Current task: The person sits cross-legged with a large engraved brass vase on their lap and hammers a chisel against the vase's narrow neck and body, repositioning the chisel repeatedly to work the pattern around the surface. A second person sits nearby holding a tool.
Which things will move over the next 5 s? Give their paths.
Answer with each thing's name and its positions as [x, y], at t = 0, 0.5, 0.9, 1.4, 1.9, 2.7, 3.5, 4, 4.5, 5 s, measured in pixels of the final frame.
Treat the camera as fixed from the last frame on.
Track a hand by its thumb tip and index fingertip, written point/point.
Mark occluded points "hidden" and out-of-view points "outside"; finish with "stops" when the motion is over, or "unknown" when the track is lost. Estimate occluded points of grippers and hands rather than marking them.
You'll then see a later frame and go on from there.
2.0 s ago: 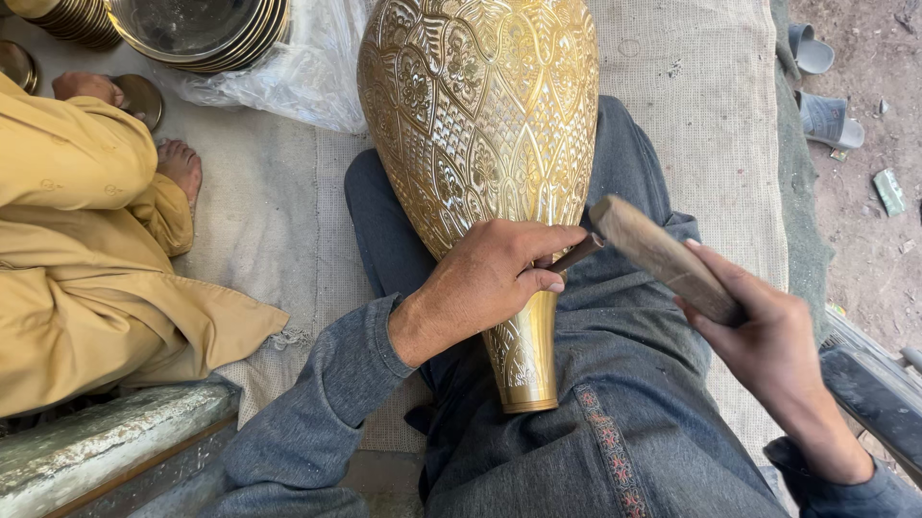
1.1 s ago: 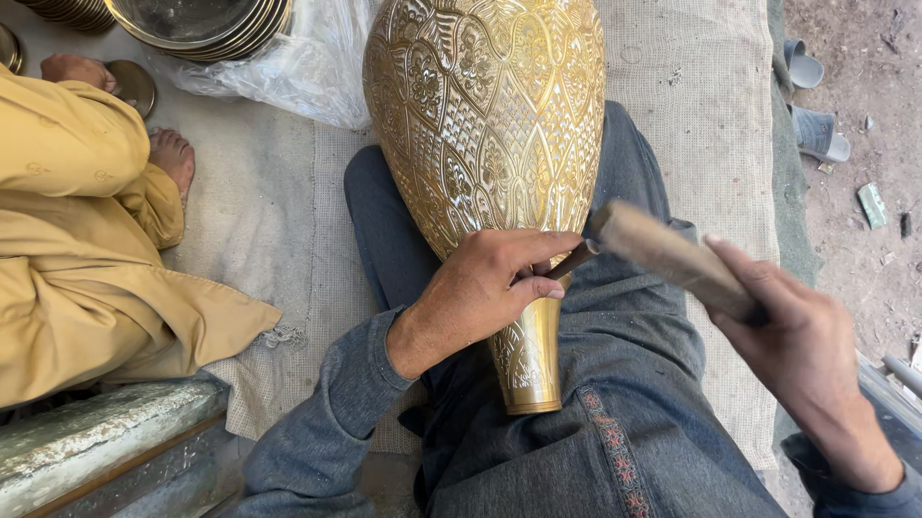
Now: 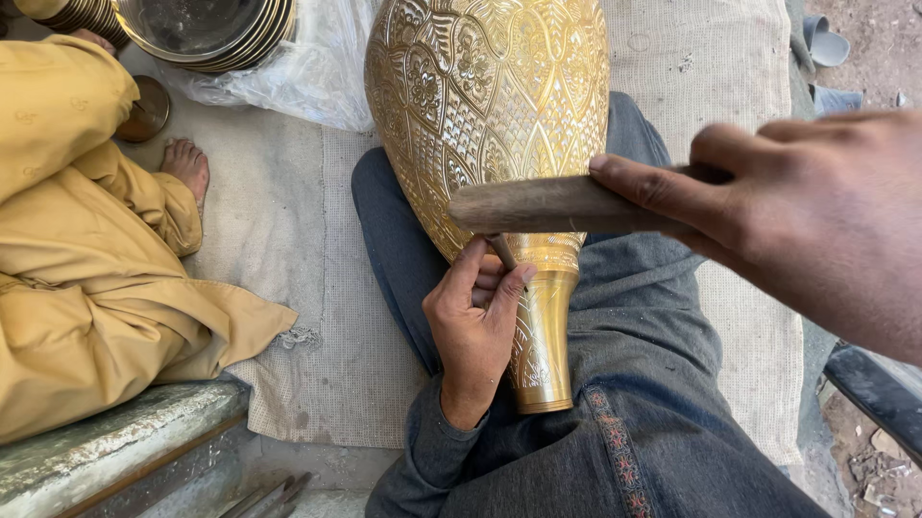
small metal chisel: [503, 252] [484, 269] [492, 265] [527, 246] [575, 248] [538, 244] [569, 251] [560, 256] [544, 247] [485, 254]
wooden mallet stick: [634, 201] [578, 210] [577, 207] [677, 177] [759, 241] [685, 209] [699, 261] [728, 261] [707, 201] [553, 193]
left hand: [527, 267]/[500, 235] [512, 274]/[473, 245] [520, 272]/[481, 241] [544, 266]/[526, 218] [575, 275]/[587, 223] [551, 268]/[540, 217] [568, 281]/[583, 227] [559, 277]/[577, 230] [554, 270]/[549, 222] [515, 267]/[488, 244]
right hand: [662, 238]/[600, 163] [656, 220]/[567, 185] [647, 253]/[578, 171] [721, 238]/[706, 137] [736, 316]/[763, 245] [689, 271]/[707, 175] [733, 321]/[735, 244] [713, 306]/[752, 230] [720, 262]/[733, 173] [649, 238]/[584, 166]

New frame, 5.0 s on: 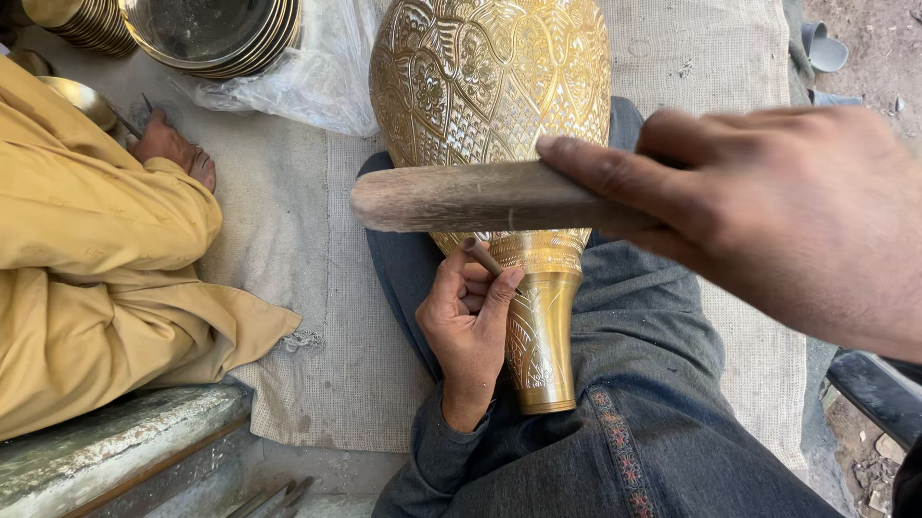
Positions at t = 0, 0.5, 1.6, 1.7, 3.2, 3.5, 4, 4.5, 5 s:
small metal chisel: [487, 259] [506, 259] [491, 270] [501, 269] [574, 266] [579, 281] [464, 262] [507, 272] [508, 265]
wooden mallet stick: [555, 197] [643, 181] [653, 178] [644, 179] [768, 269] [675, 286] [652, 266] [654, 235] [675, 232]
left hand: [517, 271]/[490, 248] [532, 277]/[508, 237] [520, 278]/[489, 246] [525, 279]/[498, 245] [571, 292]/[588, 248] [568, 299]/[593, 263] [490, 268]/[460, 245] [529, 281]/[503, 244] [532, 277]/[507, 242]
right hand: [650, 242]/[586, 171] [689, 222]/[649, 147] [672, 207]/[616, 150] [684, 192]/[622, 144] [701, 323]/[723, 277] [679, 323]/[701, 263] [626, 311]/[639, 270] [656, 268]/[646, 184] [659, 255]/[631, 183]

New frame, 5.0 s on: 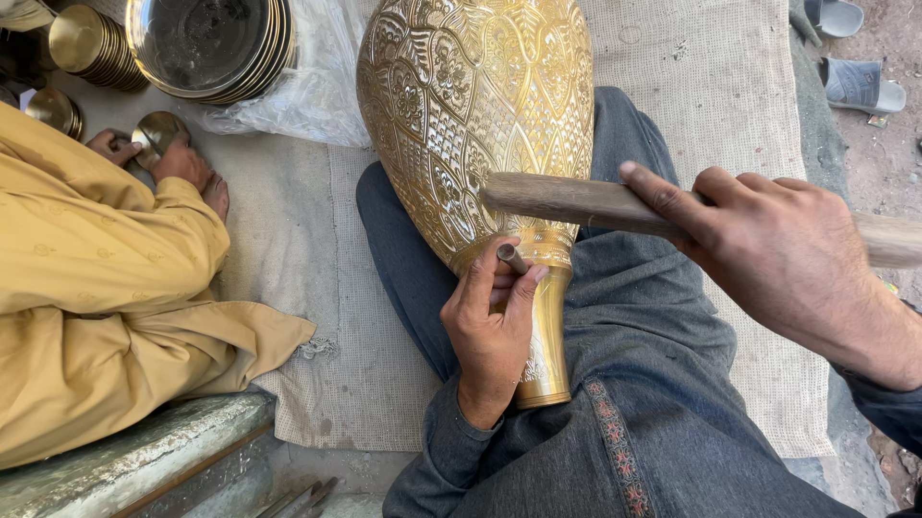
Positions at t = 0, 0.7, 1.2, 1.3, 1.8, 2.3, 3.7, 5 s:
small metal chisel: [516, 260] [542, 252] [572, 239] [577, 240] [592, 247] [594, 249] [562, 236] [530, 247]
wooden mallet stick: [684, 216] [667, 221] [719, 225] [739, 224] [696, 266] [729, 259] [750, 195] [700, 202]
left hand: [541, 271]/[513, 238] [563, 267]/[542, 228] [580, 266]/[581, 209] [581, 266]/[588, 213] [590, 273]/[612, 235] [587, 277]/[610, 239] [573, 264]/[567, 211] [552, 268]/[531, 225]
right hand: [670, 240]/[636, 170] [715, 264]/[688, 199] [715, 290]/[731, 217] [720, 287]/[747, 219] [700, 322]/[714, 260] [707, 312]/[727, 254] [727, 267]/[763, 191] [738, 243]/[710, 150]

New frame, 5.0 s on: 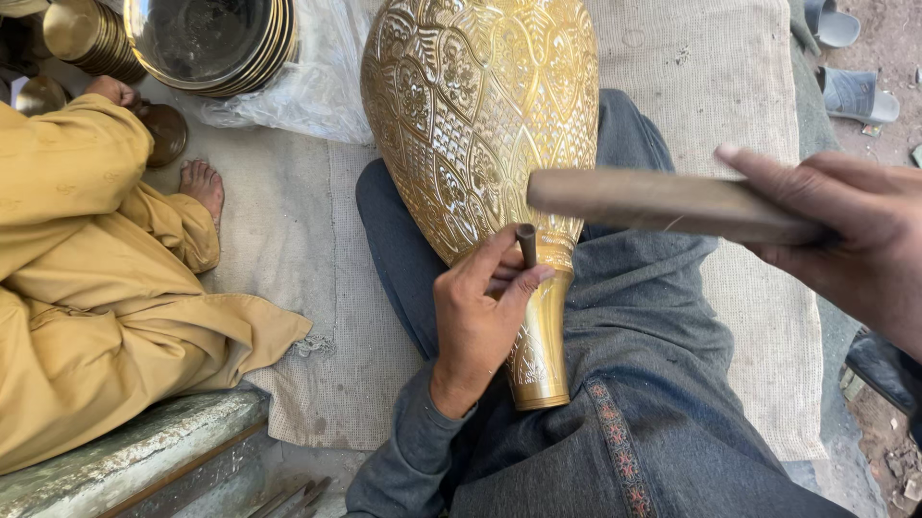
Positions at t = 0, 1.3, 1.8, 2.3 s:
small metal chisel: [529, 249] [522, 252] [562, 248] [582, 259]
wooden mallet stick: [699, 207] [649, 176] [721, 210] [692, 264]
left hand: [550, 270]/[530, 226] [547, 272]/[517, 226] [572, 276]/[564, 221] [580, 288]/[592, 239]
right hand: [735, 249]/[710, 156] [683, 240]/[668, 139] [731, 279]/[720, 195] [711, 324]/[721, 256]

